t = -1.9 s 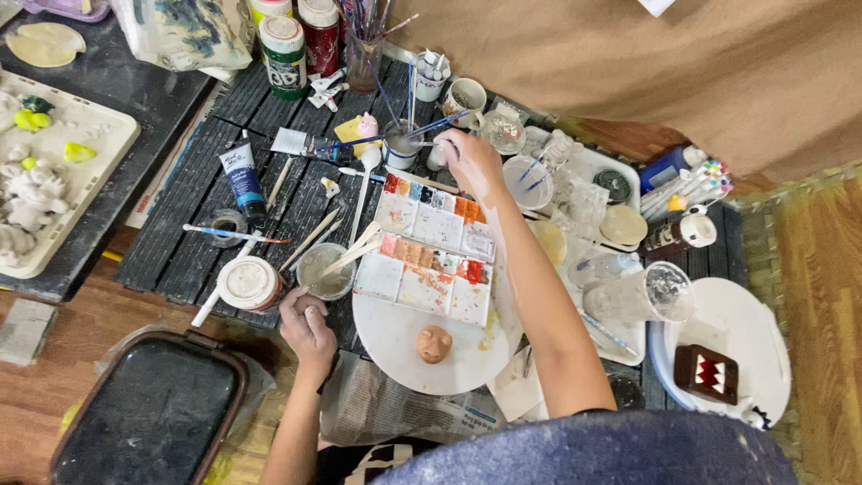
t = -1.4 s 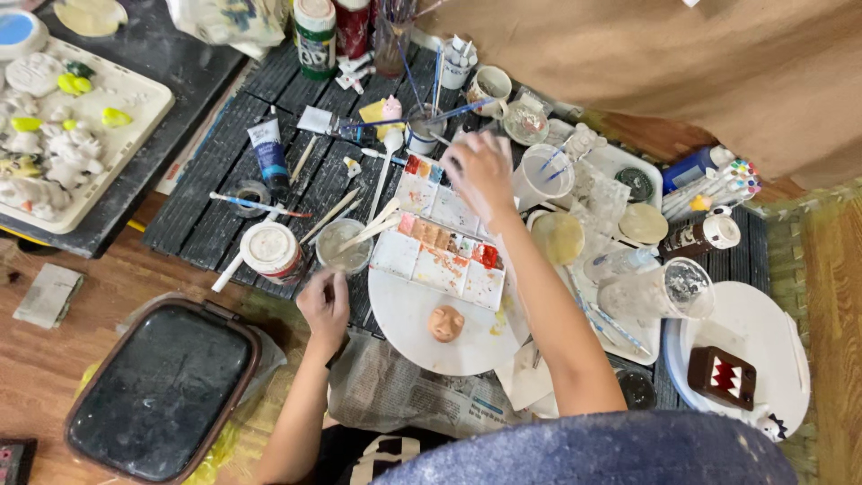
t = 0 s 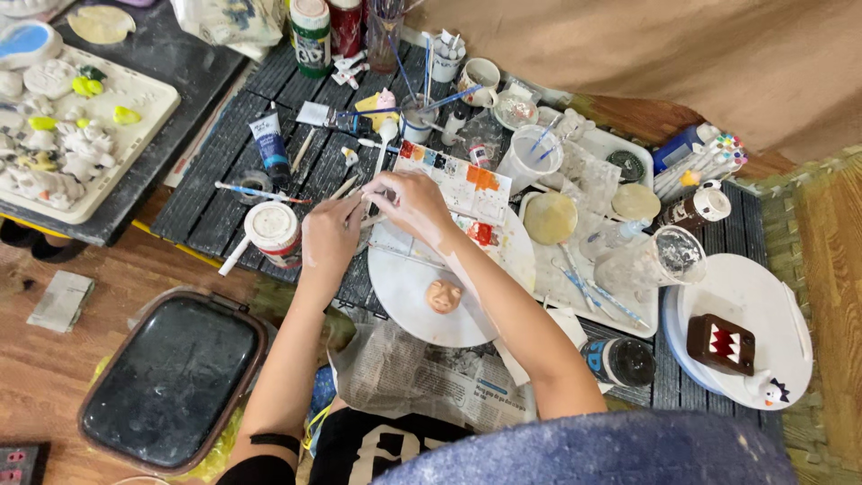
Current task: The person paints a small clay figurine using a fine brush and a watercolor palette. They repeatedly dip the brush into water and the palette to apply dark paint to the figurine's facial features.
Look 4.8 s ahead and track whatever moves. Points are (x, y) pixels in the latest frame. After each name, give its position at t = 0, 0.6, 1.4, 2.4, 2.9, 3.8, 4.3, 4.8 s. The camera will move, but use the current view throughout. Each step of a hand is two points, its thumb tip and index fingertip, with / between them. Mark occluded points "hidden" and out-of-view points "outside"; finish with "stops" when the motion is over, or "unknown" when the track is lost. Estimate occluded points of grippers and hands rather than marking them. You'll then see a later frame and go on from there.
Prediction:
wooden craft stick: (373, 220) (374, 221) (375, 223) hidden hidden hidden (367, 203) (368, 203)
left hand: (360, 206)/(359, 197) (360, 215)/(358, 211) (343, 227)/(341, 221) (367, 223)/(360, 216) (363, 223)/(360, 216) (358, 217)/(353, 198) stops
right hand: (367, 199)/(371, 192) (372, 202)/(375, 199) (404, 194)/(399, 171) (370, 220)/(377, 212) (369, 220)/(378, 211) (363, 208)/(362, 181) (362, 204)/(362, 181) (368, 207)/(360, 188)

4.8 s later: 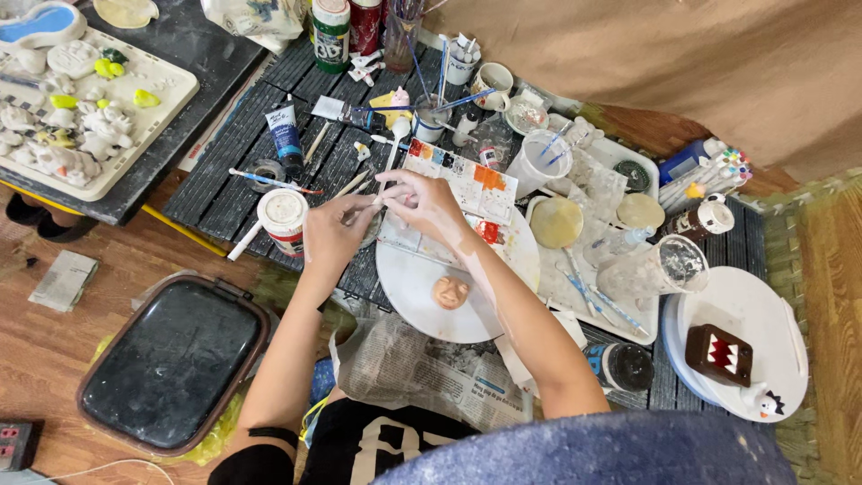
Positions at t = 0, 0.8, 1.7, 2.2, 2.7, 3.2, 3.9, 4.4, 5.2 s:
wooden craft stick: (388, 197) hidden hidden (377, 211) (370, 230) (379, 241) stops
left hand: (374, 207)/(371, 197) (375, 214)/(374, 205) (372, 211)/(368, 203) (362, 210)/(362, 206) (347, 227)/(353, 215) (369, 243)/(368, 232) (355, 245)/(367, 230) (363, 231)/(367, 227) (367, 231)/(360, 222)
right hand: (388, 201)/(381, 181) (385, 215)/(388, 209) (388, 209)/(388, 203) (390, 195)/(393, 193) (379, 210)/(364, 200) (449, 244)/(452, 238) (514, 321)/(511, 317) (512, 328)/(509, 324) (514, 328)/(511, 325)

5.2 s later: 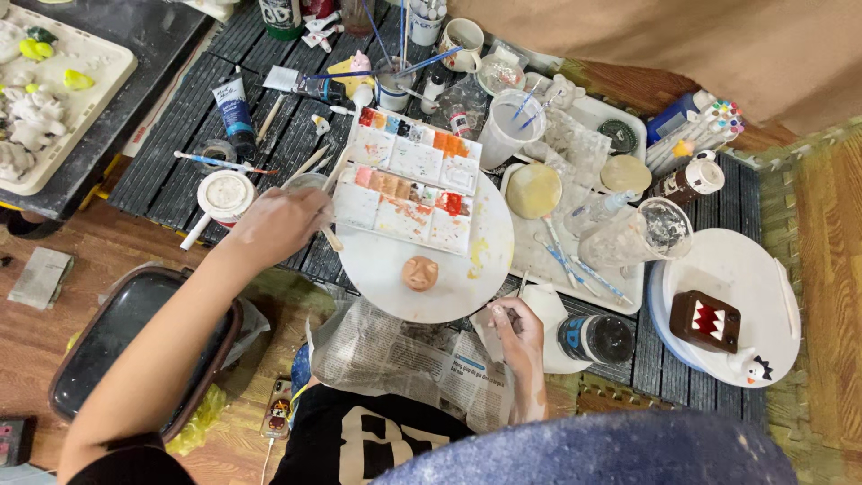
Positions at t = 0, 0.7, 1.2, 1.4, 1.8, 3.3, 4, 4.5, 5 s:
small thin pick: hidden (464, 326) hidden hidden hidden (465, 251) stops
left hand: (328, 216)/(320, 206) (459, 326)/(449, 313) (409, 338)/(410, 329) (380, 299)/(391, 293) (333, 226)/(333, 215) (323, 201)/(315, 201) (325, 201)/(317, 200) (331, 202)/(319, 208) (330, 200)/(324, 202)
right hand: (494, 309)/(491, 306) (469, 334)/(470, 325) (475, 261)/(476, 253) (457, 235)/(458, 232) (462, 247)/(470, 241) (465, 252)/(471, 248) stops

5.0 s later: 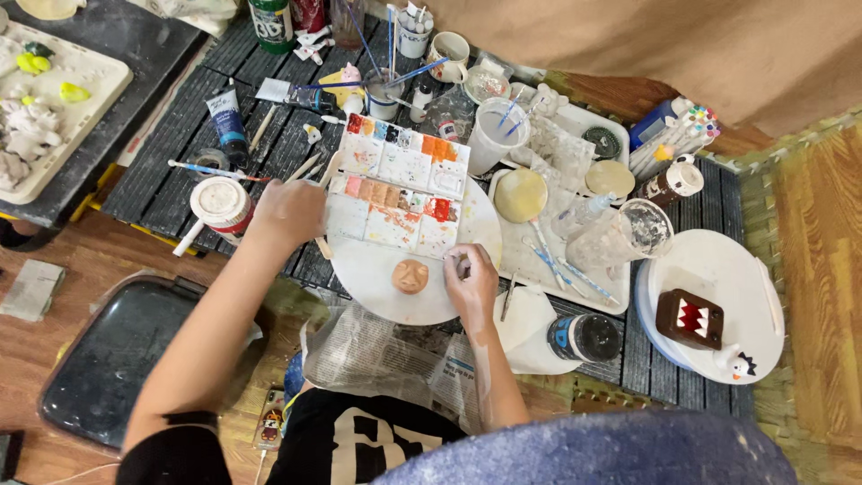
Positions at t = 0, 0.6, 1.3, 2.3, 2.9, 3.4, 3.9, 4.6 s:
small thin pick: (446, 256) (444, 255) (444, 256) (379, 288) (453, 253) stops
left hand: (317, 209)/(311, 211) (301, 202)/(289, 208) (315, 247)/(326, 261) (370, 284)/(389, 290) (311, 217)/(312, 204) (326, 208)/(330, 198) (319, 209)/(327, 206) (312, 214)/(307, 209)
right hand: (447, 258)/(453, 254) (446, 258)/(452, 255) (445, 257)/(451, 253) (389, 293)/(393, 284) (455, 254)/(463, 243) (454, 252)/(460, 249) stops

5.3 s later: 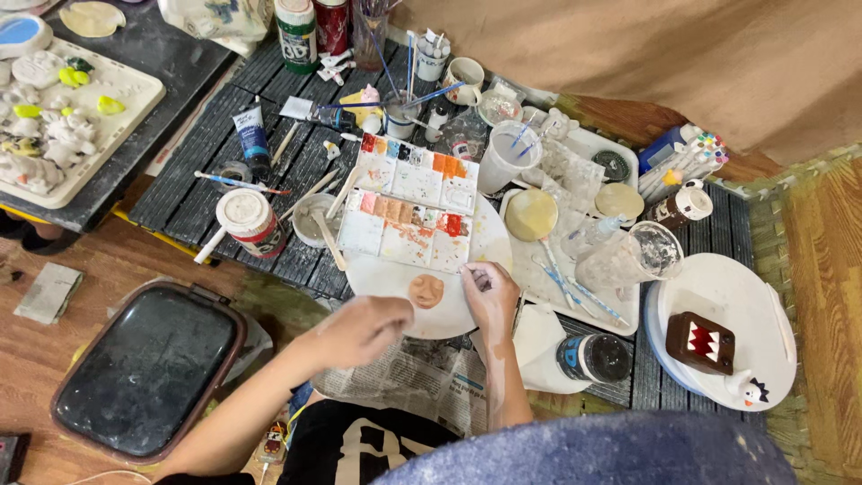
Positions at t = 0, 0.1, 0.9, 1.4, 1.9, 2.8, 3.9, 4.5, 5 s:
small thin pick: (462, 268) (463, 267) (461, 269) (458, 269) (456, 271) (453, 266) (434, 294) (433, 305) (430, 301)
left hand: (394, 324)/(392, 323) (399, 329)/(397, 326) (335, 227)/(331, 205) (341, 227)/(336, 209) (334, 241)/(341, 230) (359, 259)/(360, 255) (430, 299)/(425, 292) (429, 306)/(422, 302) (426, 305)/(419, 299)
right hand: (463, 270)/(469, 266) (464, 269)/(470, 267) (464, 271)/(470, 268) (461, 270)/(466, 267) (458, 273)/(464, 269) (456, 270)/(461, 266) (441, 302)/(447, 294) (436, 309)/(456, 294) (436, 310)/(438, 297)

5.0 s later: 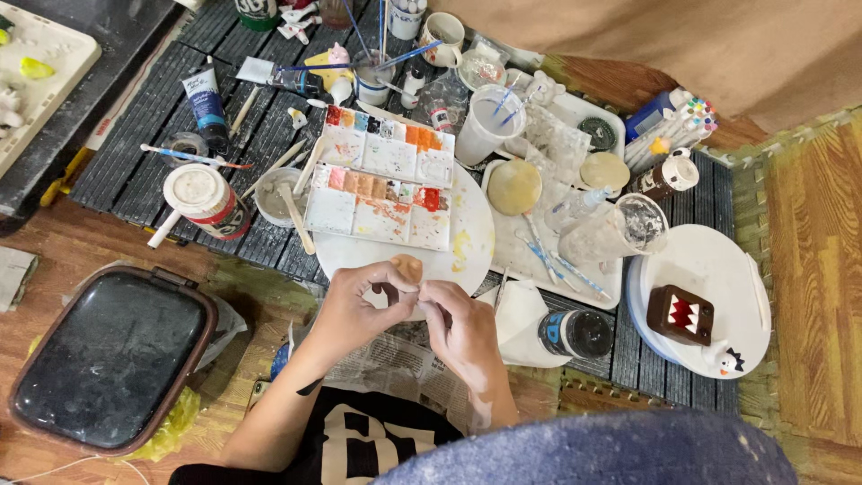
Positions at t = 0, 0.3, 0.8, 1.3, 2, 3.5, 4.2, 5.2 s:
small thin pick: (418, 292) (416, 294) (449, 321) (455, 318) hidden hidden hidden hidden
left hand: (414, 297)/(406, 291) (414, 299)/(411, 289) (382, 312)/(386, 306) (348, 313)/(361, 315) (296, 257)/(292, 251) (313, 206)/(308, 210) (360, 316)/(351, 310) (407, 303)/(381, 250)
right hand: (425, 301)/(426, 288) (427, 303)/(447, 295) (453, 318)/(466, 307) (465, 322)/(466, 309) (464, 285)/(470, 272) (456, 273)/(453, 258) (463, 279)/(469, 260) (451, 300)/(464, 283)

